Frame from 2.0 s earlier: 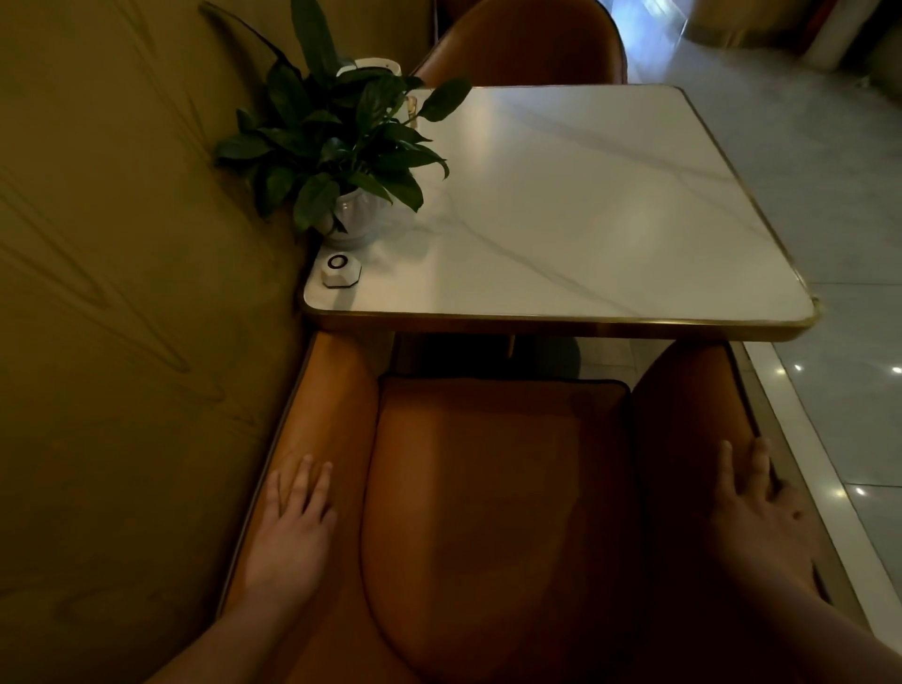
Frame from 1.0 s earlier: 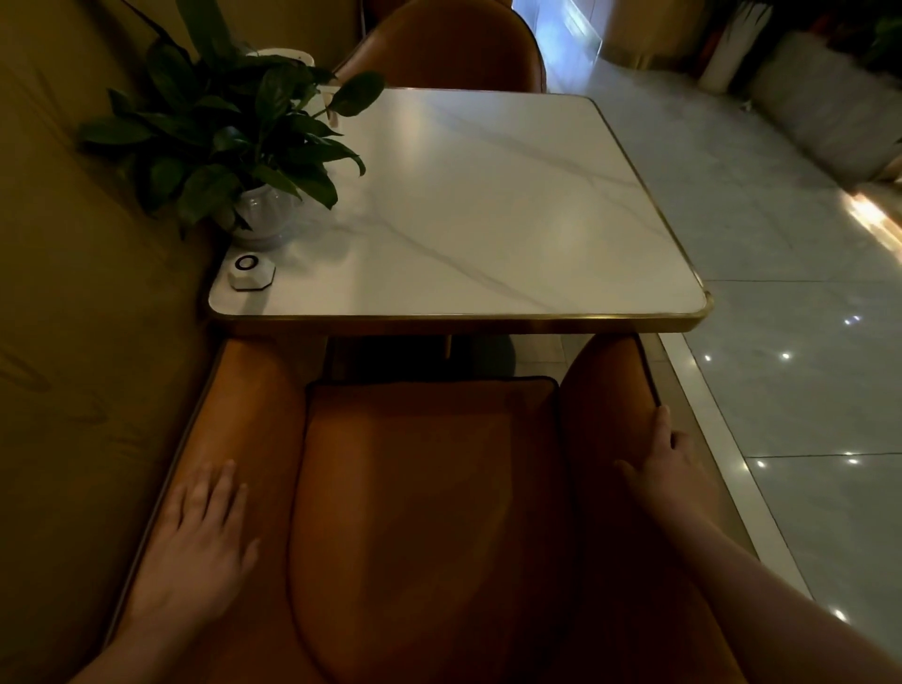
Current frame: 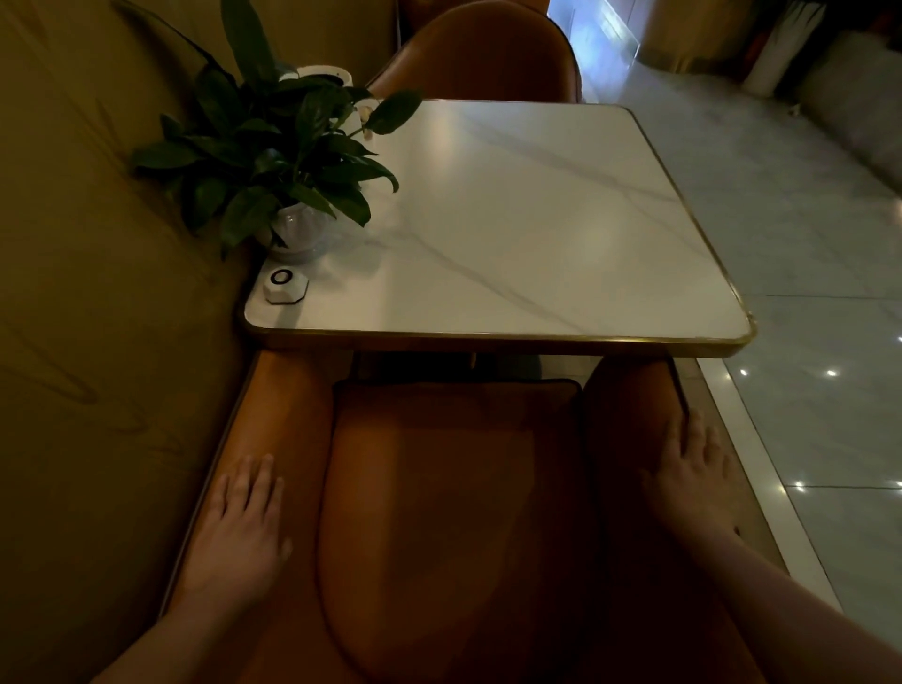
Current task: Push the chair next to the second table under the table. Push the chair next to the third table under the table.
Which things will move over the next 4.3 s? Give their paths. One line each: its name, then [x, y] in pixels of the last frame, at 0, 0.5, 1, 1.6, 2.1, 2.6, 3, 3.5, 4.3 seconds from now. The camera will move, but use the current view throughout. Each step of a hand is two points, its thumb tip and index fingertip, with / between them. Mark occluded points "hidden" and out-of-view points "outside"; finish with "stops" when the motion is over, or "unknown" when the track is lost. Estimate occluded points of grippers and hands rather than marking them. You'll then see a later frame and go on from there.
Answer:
orange leather armchair: [455, 543] [470, 563] stops
left hand: [284, 549]/[264, 497] [343, 512]/[310, 457] [411, 582]/[382, 506] [649, 594]/[599, 499] [845, 491]/[767, 416] outside/[870, 271] [802, 268]/[746, 243] [800, 179]/[739, 162] [823, 46]/[778, 31]
right hand: [632, 467]/[672, 414] [612, 474]/[634, 417] [670, 547]/[670, 485] [846, 594]/[807, 517] outside outside outside outside [852, 48]/[822, 37]

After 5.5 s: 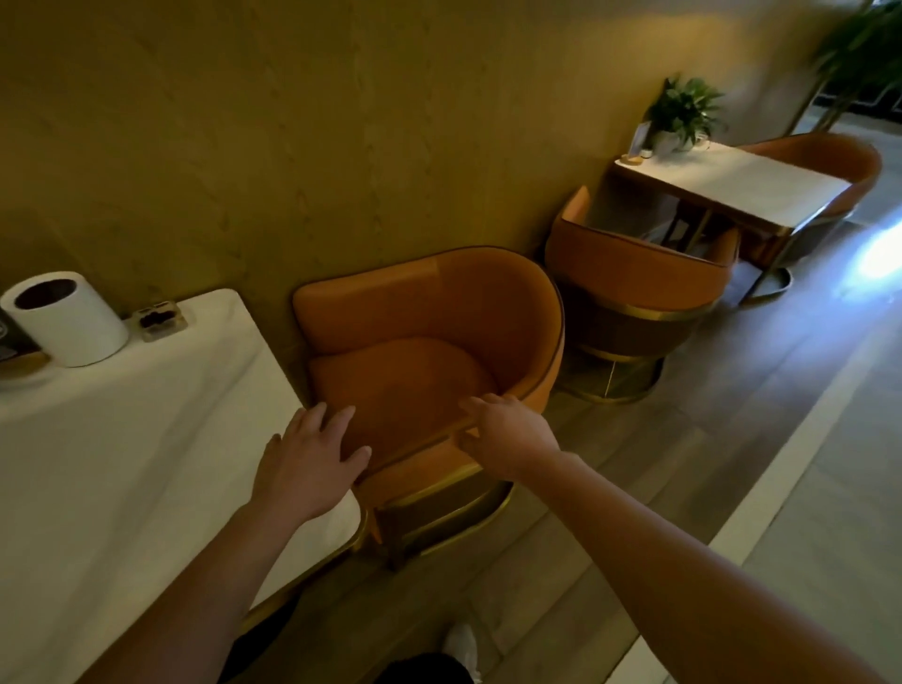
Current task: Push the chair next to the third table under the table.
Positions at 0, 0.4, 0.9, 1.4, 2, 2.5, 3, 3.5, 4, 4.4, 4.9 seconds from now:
orange leather armchair: [430, 381] [430, 381] [430, 381] [430, 381] [430, 381] [430, 381] [430, 381] [430, 381] [457, 365] [455, 360] [450, 357]
left hand: [368, 440]/[348, 399] [382, 374]/[356, 348] [402, 354]/[368, 335] [475, 331]/[435, 321] [483, 335]/[443, 335] [536, 297]/[502, 321] [548, 317]/[517, 342] [543, 320]/[513, 346] [531, 330]/[510, 347] [532, 328]/[511, 343] [528, 318]/[507, 335]
right hand: [454, 428]/[458, 398] [456, 354]/[458, 331] [460, 317]/[460, 308] [505, 291]/[485, 280] [491, 281]/[470, 274] [506, 274]/[483, 273] [495, 277]/[476, 275] [508, 274]/[493, 279] [509, 274]/[498, 278] [508, 273]/[494, 277] [502, 252]/[486, 263]

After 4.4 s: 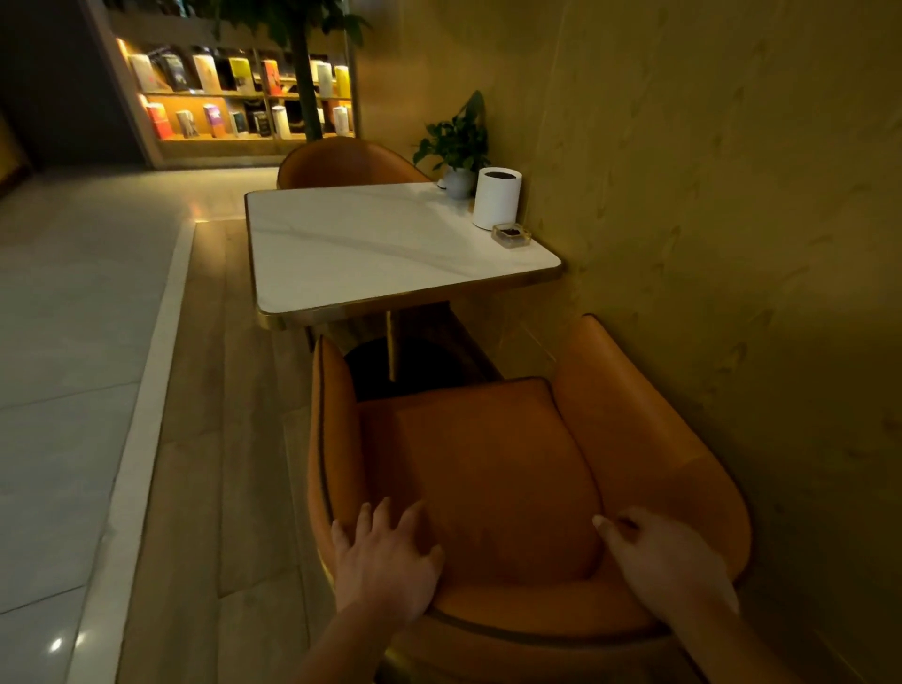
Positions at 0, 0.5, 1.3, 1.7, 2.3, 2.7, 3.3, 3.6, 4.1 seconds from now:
orange leather armchair: [500, 501] [505, 491] [513, 452] [513, 437] [507, 423] [501, 409] stops
left hand: [442, 534]/[421, 488] [467, 529]/[445, 489] [509, 474]/[484, 451] [507, 455]/[483, 433] [497, 432]/[476, 411] [487, 413]/[469, 398] [482, 410]/[466, 388] stops
right hand: [599, 507]/[613, 504] [633, 468]/[634, 472] [644, 397]/[646, 399] [623, 394]/[628, 391] [610, 374]/[616, 373] [593, 362]/[600, 362] [589, 363]/[597, 356] [594, 365]/[598, 360] [591, 368]/[598, 365]

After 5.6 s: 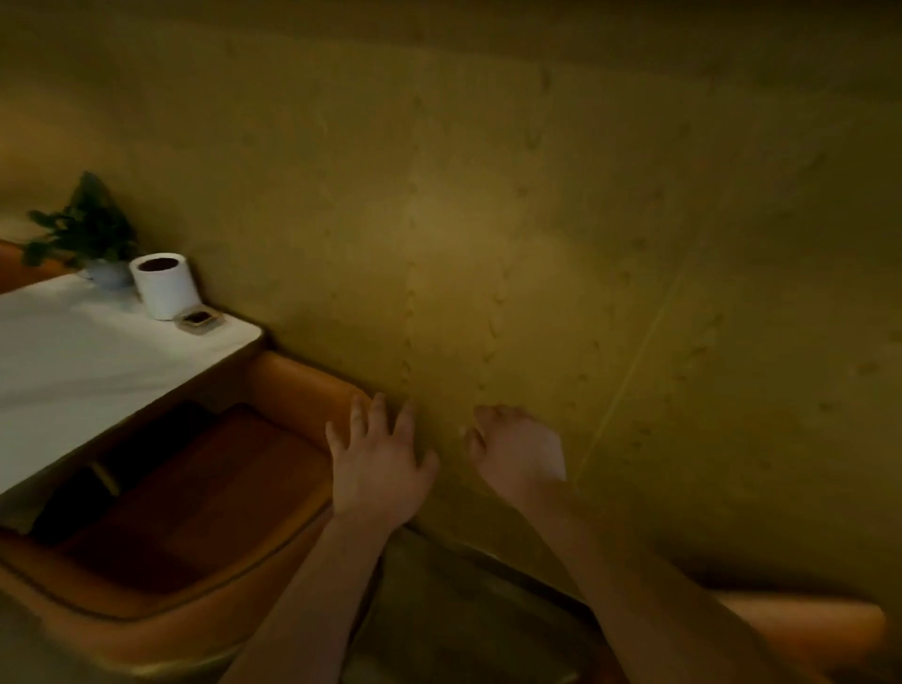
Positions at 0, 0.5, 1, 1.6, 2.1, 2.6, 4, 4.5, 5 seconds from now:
orange leather armchair: [796, 637] [796, 637] [796, 637] [796, 637] [796, 637] [796, 637] [796, 637] [796, 637] outside
left hand: [435, 444]/[409, 398] [613, 533]/[595, 463] [695, 588]/[695, 519] [715, 653]/[739, 602] outside outside outside unknown
right hand: [467, 423]/[479, 419] [683, 523]/[683, 503] [812, 619]/[817, 616] outside outside outside outside outside outside

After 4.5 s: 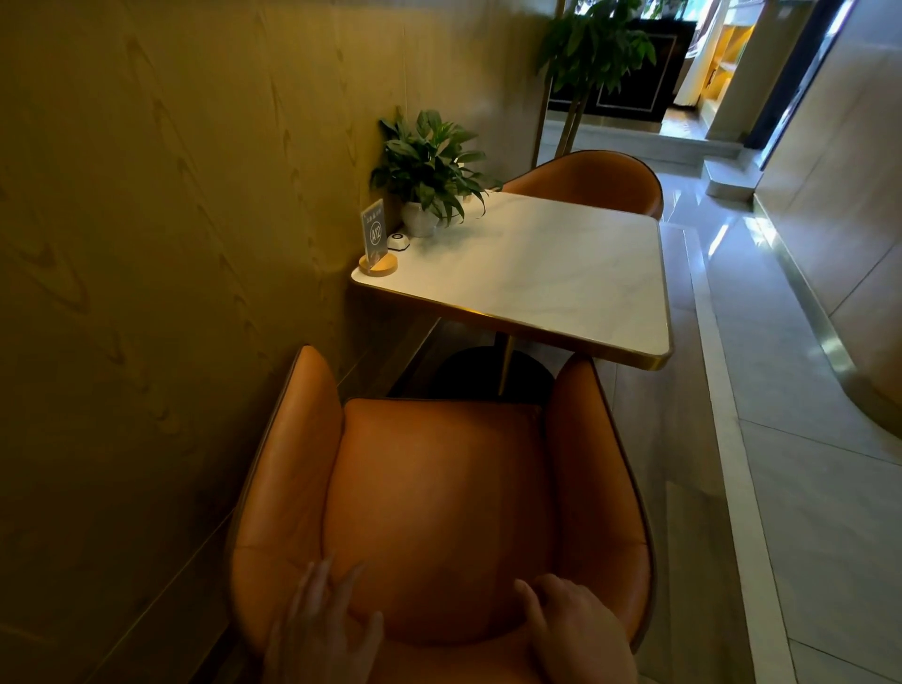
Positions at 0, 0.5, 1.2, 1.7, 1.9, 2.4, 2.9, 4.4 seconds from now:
orange leather armchair: [440, 522] [431, 513] hidden hidden hidden hidden hidden [432, 460]
right hand: [525, 584]/[524, 584] [481, 568]/[514, 603] unknown

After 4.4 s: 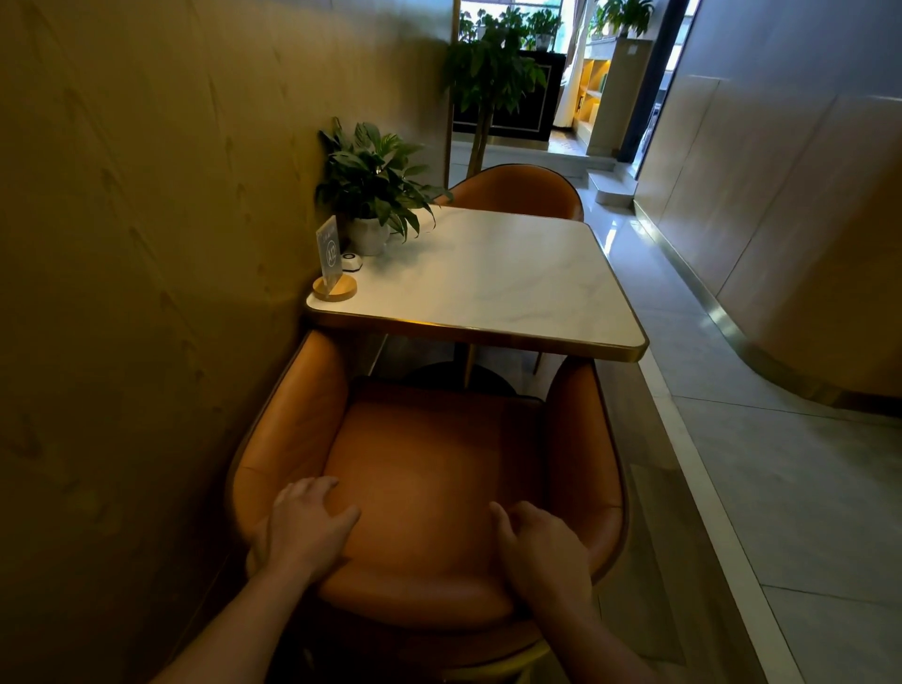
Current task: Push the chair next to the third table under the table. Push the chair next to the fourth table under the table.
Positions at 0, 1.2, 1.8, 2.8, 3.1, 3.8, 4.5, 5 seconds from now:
orange leather armchair: [428, 494] [431, 485] [426, 477] [377, 464] [377, 464] [377, 464] hidden hidden
left hand: [355, 495]/[335, 470] [361, 473]/[344, 452] [370, 464]/[351, 430] [715, 379]/[661, 311] [724, 332]/[676, 282] [754, 238]/[717, 214] [694, 189]/[658, 184] [660, 167]/[626, 170]
right hand: [493, 499]/[504, 522] [499, 471]/[509, 492] [507, 480]/[522, 496] [788, 375]/[779, 386] [810, 310]/[789, 311] [797, 218]/[780, 227] [717, 175]/[708, 183] [669, 158]/[660, 164]

